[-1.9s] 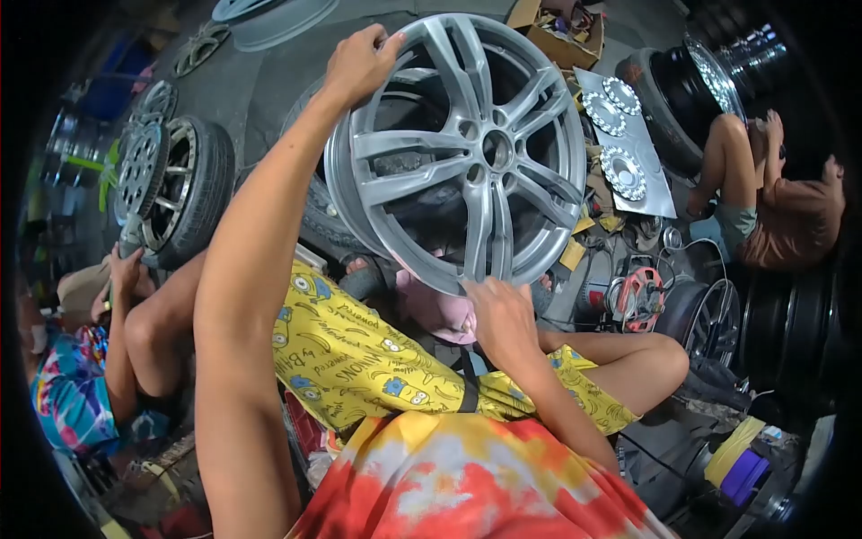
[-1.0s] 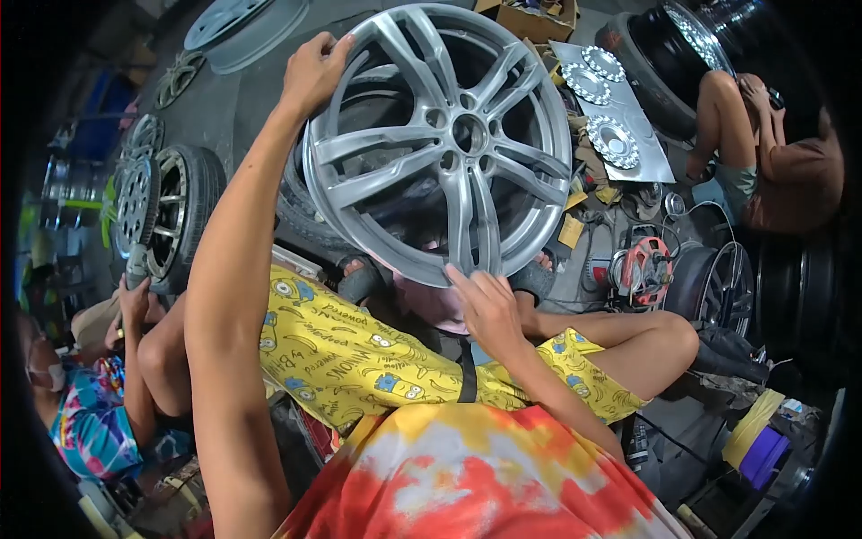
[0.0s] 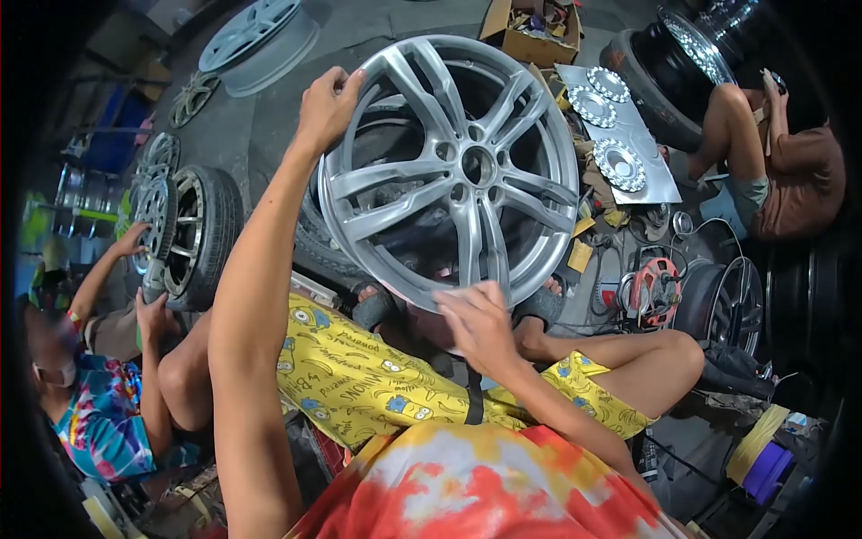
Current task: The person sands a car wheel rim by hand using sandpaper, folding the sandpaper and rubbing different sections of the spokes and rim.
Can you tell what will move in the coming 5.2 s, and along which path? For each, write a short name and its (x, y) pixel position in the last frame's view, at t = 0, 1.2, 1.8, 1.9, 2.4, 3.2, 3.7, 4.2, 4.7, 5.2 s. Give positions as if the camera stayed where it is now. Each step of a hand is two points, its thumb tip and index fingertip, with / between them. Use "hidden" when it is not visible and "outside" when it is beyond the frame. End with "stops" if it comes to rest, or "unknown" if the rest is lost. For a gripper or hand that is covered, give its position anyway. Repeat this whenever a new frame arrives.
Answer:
small gray piece of sandpaper: (442, 296) (452, 299) (408, 267) (500, 260) (399, 263) (404, 279) (353, 253) (389, 285) (366, 253) (472, 306)
right hand: (446, 309)/(439, 292) (454, 312)/(449, 295) (422, 277)/(416, 278) (504, 258)/(496, 246) (402, 274)/(397, 265) (415, 280)/(403, 273) (370, 266)/(351, 252) (397, 289)/(380, 276) (380, 264)/(365, 258) (484, 320)/(477, 307)

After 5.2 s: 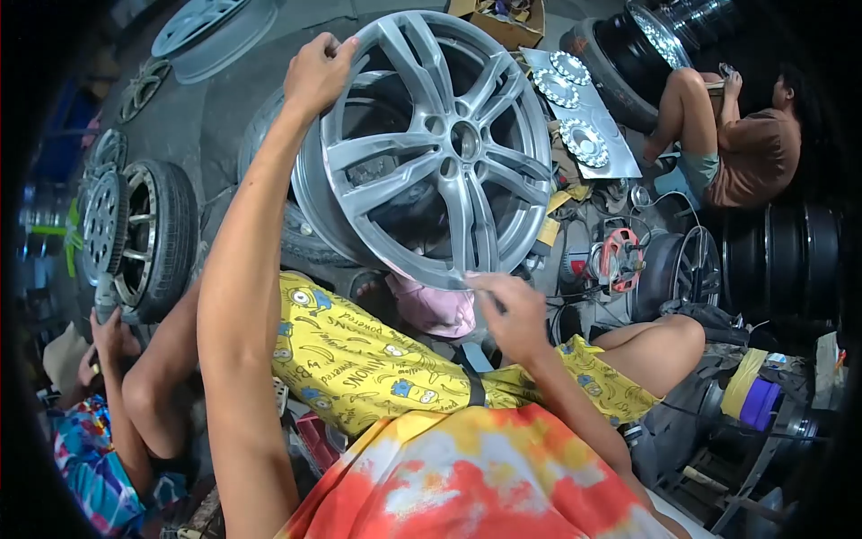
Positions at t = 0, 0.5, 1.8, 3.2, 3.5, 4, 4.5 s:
small gray piece of sandpaper: (471, 279) (454, 287) (449, 274) (476, 296) (486, 282) (473, 272) (477, 263)
right hand: (484, 292)/(477, 279) (465, 303)/(455, 291) (464, 293)/(455, 278) (490, 313)/(479, 298) (502, 300)/(497, 282) (475, 286)/(470, 271) (474, 266)/(474, 254)

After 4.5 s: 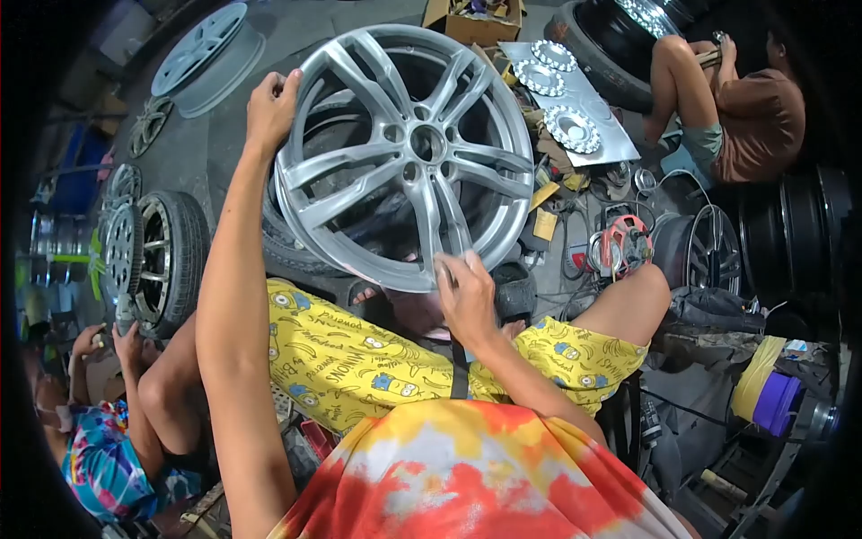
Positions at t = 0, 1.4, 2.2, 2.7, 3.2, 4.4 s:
small gray piece of sandpaper: (446, 263) (442, 212) (409, 173) (369, 185) (358, 195) (458, 162)
left hand: (299, 67)/(289, 87) (300, 69)/(288, 90) (301, 68)/(291, 89) (302, 68)/(292, 90) (301, 68)/(292, 89) (454, 182)/(440, 165)
right hand: (443, 266)/(442, 254) (433, 226)/(430, 206) (400, 177)/(398, 167) (369, 196)/(366, 186) (357, 209)/(355, 199) (460, 143)/(456, 140)

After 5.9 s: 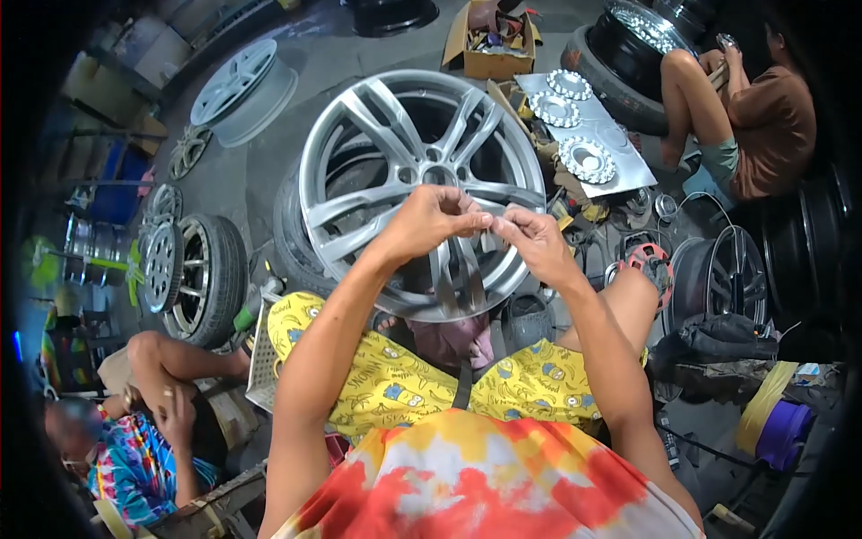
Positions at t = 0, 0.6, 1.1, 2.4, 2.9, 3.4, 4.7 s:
small gray piece of sandpaper: (492, 222) (464, 178) (416, 188) (361, 201) (360, 203) (387, 223) (375, 219)
left hand: (489, 217)/(479, 220) (446, 165)/(444, 170) (394, 180)/(399, 174) (259, 158)/(265, 164) (263, 157)/(269, 164) (270, 156)/(274, 163) (269, 169)/(272, 177)
right hand: (495, 223)/(496, 234) (499, 176)/(486, 179) (428, 172)/(404, 177) (375, 212)/(354, 197) (372, 213)/(356, 198) (382, 225)/(382, 216) (367, 221)/(374, 211)

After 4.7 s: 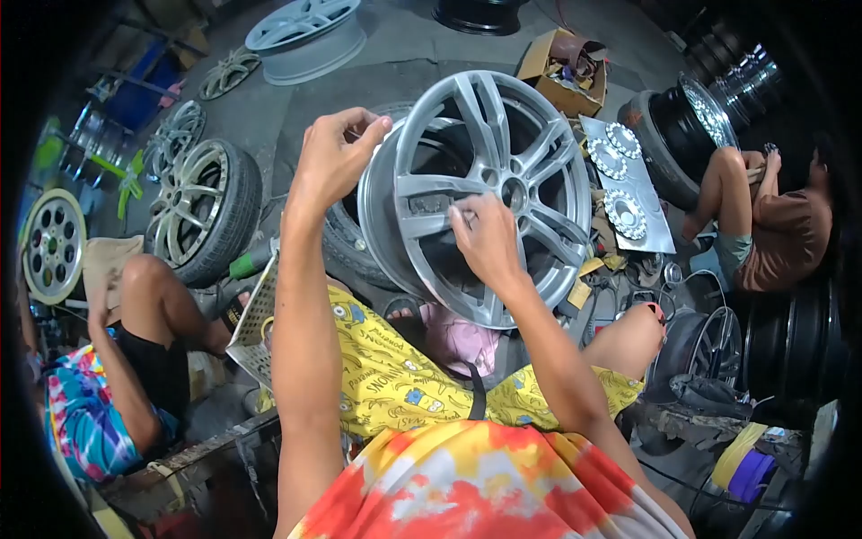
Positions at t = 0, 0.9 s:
small gray piece of sandpaper: (461, 210) (402, 177)
right hand: (453, 210)/(460, 201) (409, 203)/(405, 175)

